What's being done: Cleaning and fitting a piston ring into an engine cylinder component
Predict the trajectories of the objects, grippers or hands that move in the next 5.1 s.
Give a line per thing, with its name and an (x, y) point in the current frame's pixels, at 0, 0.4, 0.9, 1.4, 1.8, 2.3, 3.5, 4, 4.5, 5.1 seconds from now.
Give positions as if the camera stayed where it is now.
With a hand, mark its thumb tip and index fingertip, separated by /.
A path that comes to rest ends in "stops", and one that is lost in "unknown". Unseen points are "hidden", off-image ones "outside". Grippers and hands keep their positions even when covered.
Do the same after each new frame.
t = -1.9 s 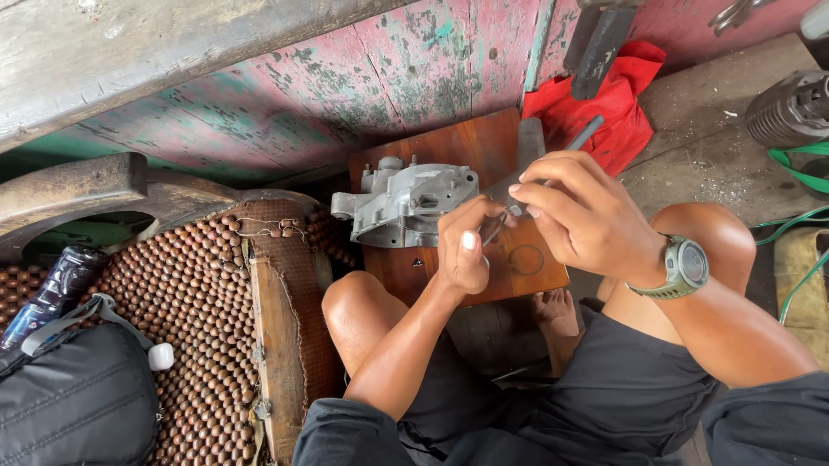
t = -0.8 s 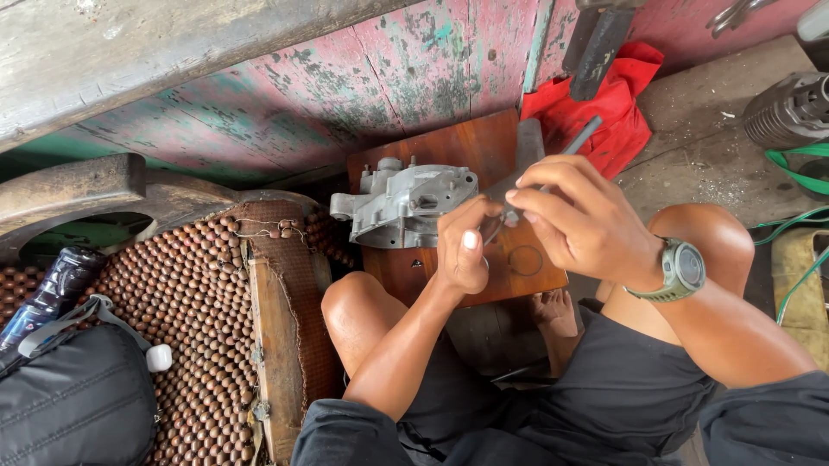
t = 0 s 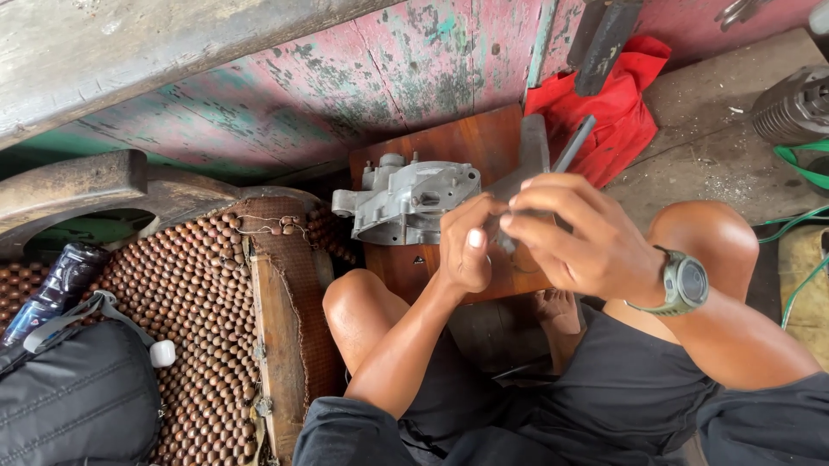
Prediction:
slim grey metal file: (565, 160) (564, 165) (565, 165) (568, 161) (578, 148) (578, 146) (565, 171) (565, 173) (569, 168) (567, 166)
right hand: (527, 225)/(501, 226) (531, 233)/(503, 232) (530, 234)/(503, 232) (532, 227)/(503, 226) (538, 207)/(514, 206) (536, 205)/(514, 203) (534, 235)/(504, 237) (532, 239)/(502, 241) (533, 235)/(509, 233) (534, 233)/(509, 232)

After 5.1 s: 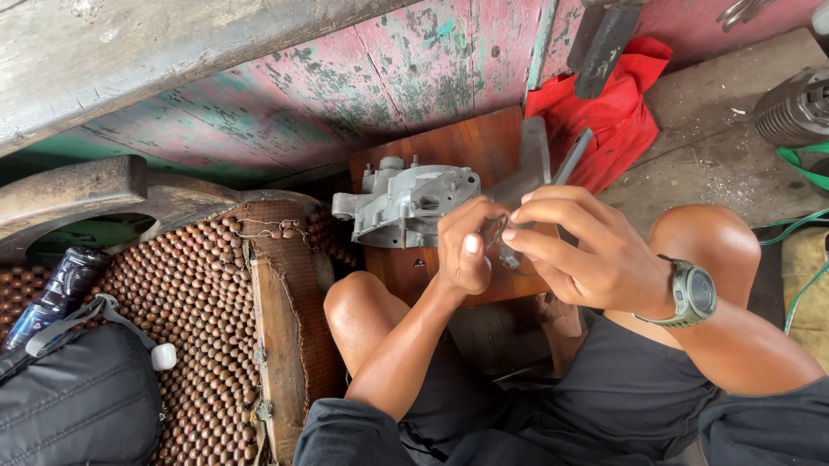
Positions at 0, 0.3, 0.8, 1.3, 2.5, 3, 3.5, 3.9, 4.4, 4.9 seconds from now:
slim grey metal file: (563, 173) (577, 153) (578, 151) (581, 150) (570, 165) (573, 159) (576, 159) (590, 146) (595, 145) (596, 141)
right hand: (531, 241)/(506, 239) (534, 209)/(515, 207) (535, 208)/(516, 204) (538, 207)/(516, 206) (534, 227)/(503, 227) (533, 224)/(507, 221) (533, 223)/(507, 222) (543, 202)/(519, 200) (544, 199)/(522, 200) (546, 195)/(522, 194)

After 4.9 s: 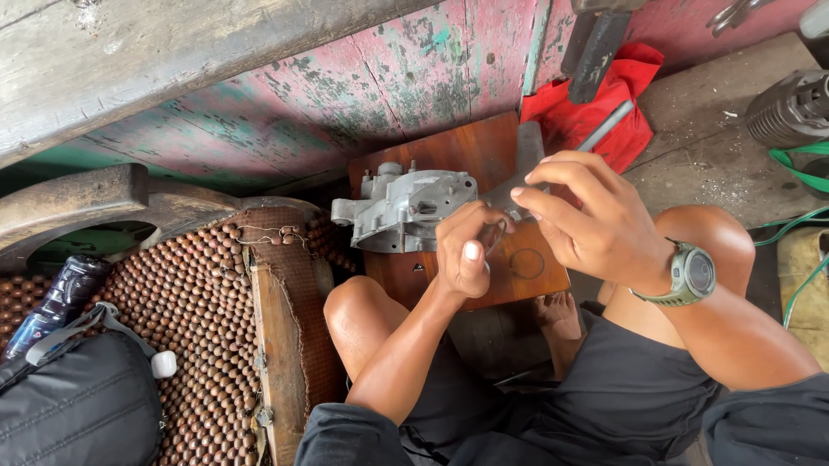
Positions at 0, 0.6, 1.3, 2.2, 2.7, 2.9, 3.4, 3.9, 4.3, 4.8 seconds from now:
slim grey metal file: (588, 144) (575, 155) (535, 186) (577, 165) (587, 162) (576, 179) (576, 183) (572, 182) (594, 161) (599, 161)
thin metal piston ring: (492, 239) (490, 236) (467, 249) (492, 227) (497, 227) stops
left hand: (472, 243)/(517, 226) (474, 242)/(510, 228) (442, 240)/(492, 236) (472, 224)/(509, 223) (476, 223)/(515, 221) (479, 226)/(522, 225) stops
right hand: (541, 197)/(517, 196) (524, 211)/(503, 209) (495, 248)/(467, 250) (534, 218)/(507, 216) (538, 215)/(514, 211) (532, 233)/(505, 233) (533, 239)/(505, 239) (531, 240)/(506, 240) (542, 215)/(519, 210) (547, 215)/(520, 211)

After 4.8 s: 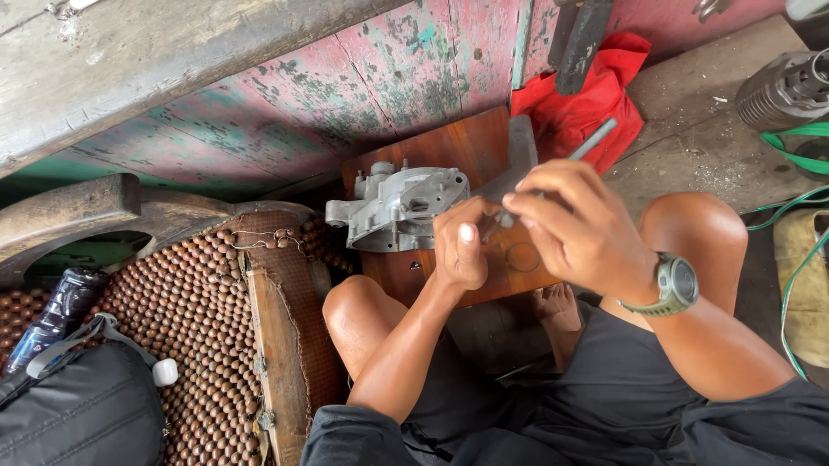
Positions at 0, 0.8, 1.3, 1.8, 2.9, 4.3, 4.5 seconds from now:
slim grey metal file: (579, 153) (563, 171) (556, 179) (557, 178) (573, 163) (564, 170) (559, 177)
right hand: (531, 209)/(503, 206) (520, 229)/(494, 229) (514, 238)/(488, 238) (515, 237)/(488, 236) (523, 222)/(501, 219) (520, 232)/(496, 227) (518, 237)/(493, 237)

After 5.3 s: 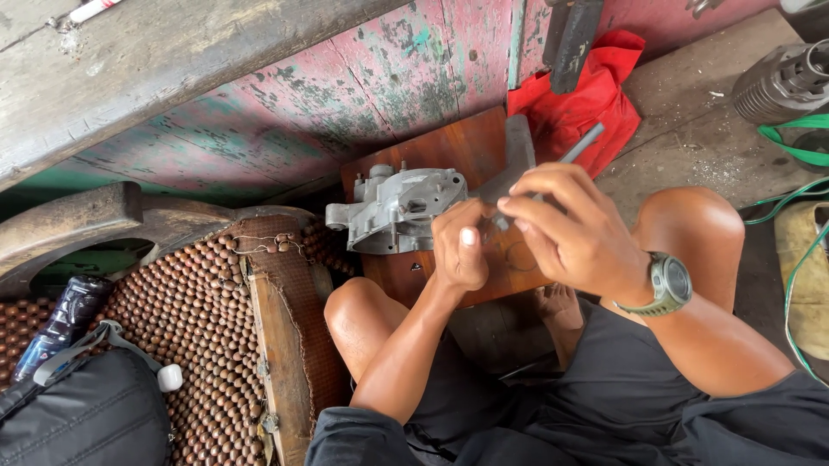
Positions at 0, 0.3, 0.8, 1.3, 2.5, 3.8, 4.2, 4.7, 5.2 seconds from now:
slim grey metal file: (569, 157) (553, 171) (552, 177) (548, 181) (557, 160) (543, 177) (549, 171) (546, 177) (551, 169)
left hand: (466, 229)/(504, 225) (465, 228)/(504, 223) (466, 227)/(510, 220) (464, 229)/(510, 221) (455, 241)/(503, 227) (471, 252)/(509, 223) (471, 245)/(511, 215) stops
right hand: (525, 213)/(500, 209) (512, 230)/(488, 228) (512, 236)/(489, 236) (512, 240)/(485, 239) (520, 213)/(499, 208) (513, 241)/(492, 235) (518, 233)/(497, 227) (516, 241)/(492, 236) (517, 230)/(496, 225)

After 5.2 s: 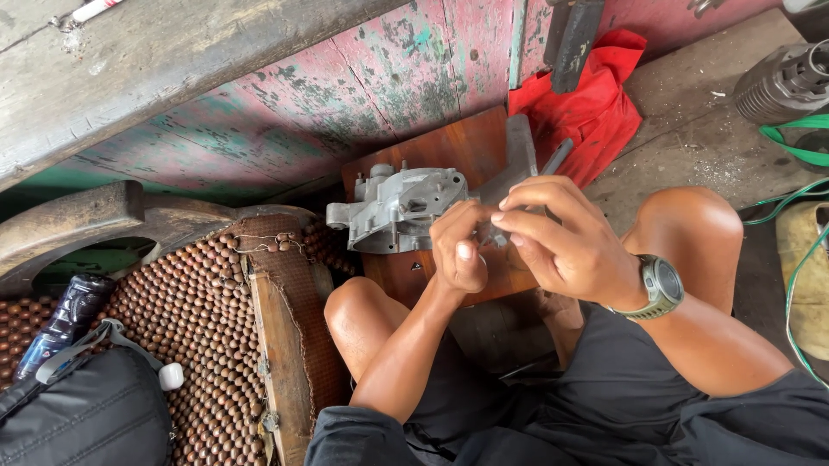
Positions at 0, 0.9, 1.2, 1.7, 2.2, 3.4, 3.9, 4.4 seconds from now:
slim grey metal file: (549, 167) (555, 161) (551, 165) (555, 162) (548, 172) (557, 165) (563, 162) (573, 153)
thin metal piston ring: (482, 234) (483, 234) (484, 235) (484, 235) (486, 238) (493, 233) (496, 227) (499, 225)
left hand: (464, 244)/(510, 219) (461, 242)/(508, 222) (462, 243)/(511, 222) (459, 246)/(507, 223) (464, 248)/(515, 221) (471, 252)/(517, 215) (497, 242)/(525, 200) (503, 236)/(529, 189)
right hand: (516, 229)/(494, 223) (519, 220)/(499, 212) (517, 227)/(494, 219) (519, 220)/(498, 214) (515, 234)/(495, 228) (522, 225)/(499, 218) (529, 222)/(505, 215) (531, 212)/(512, 204)

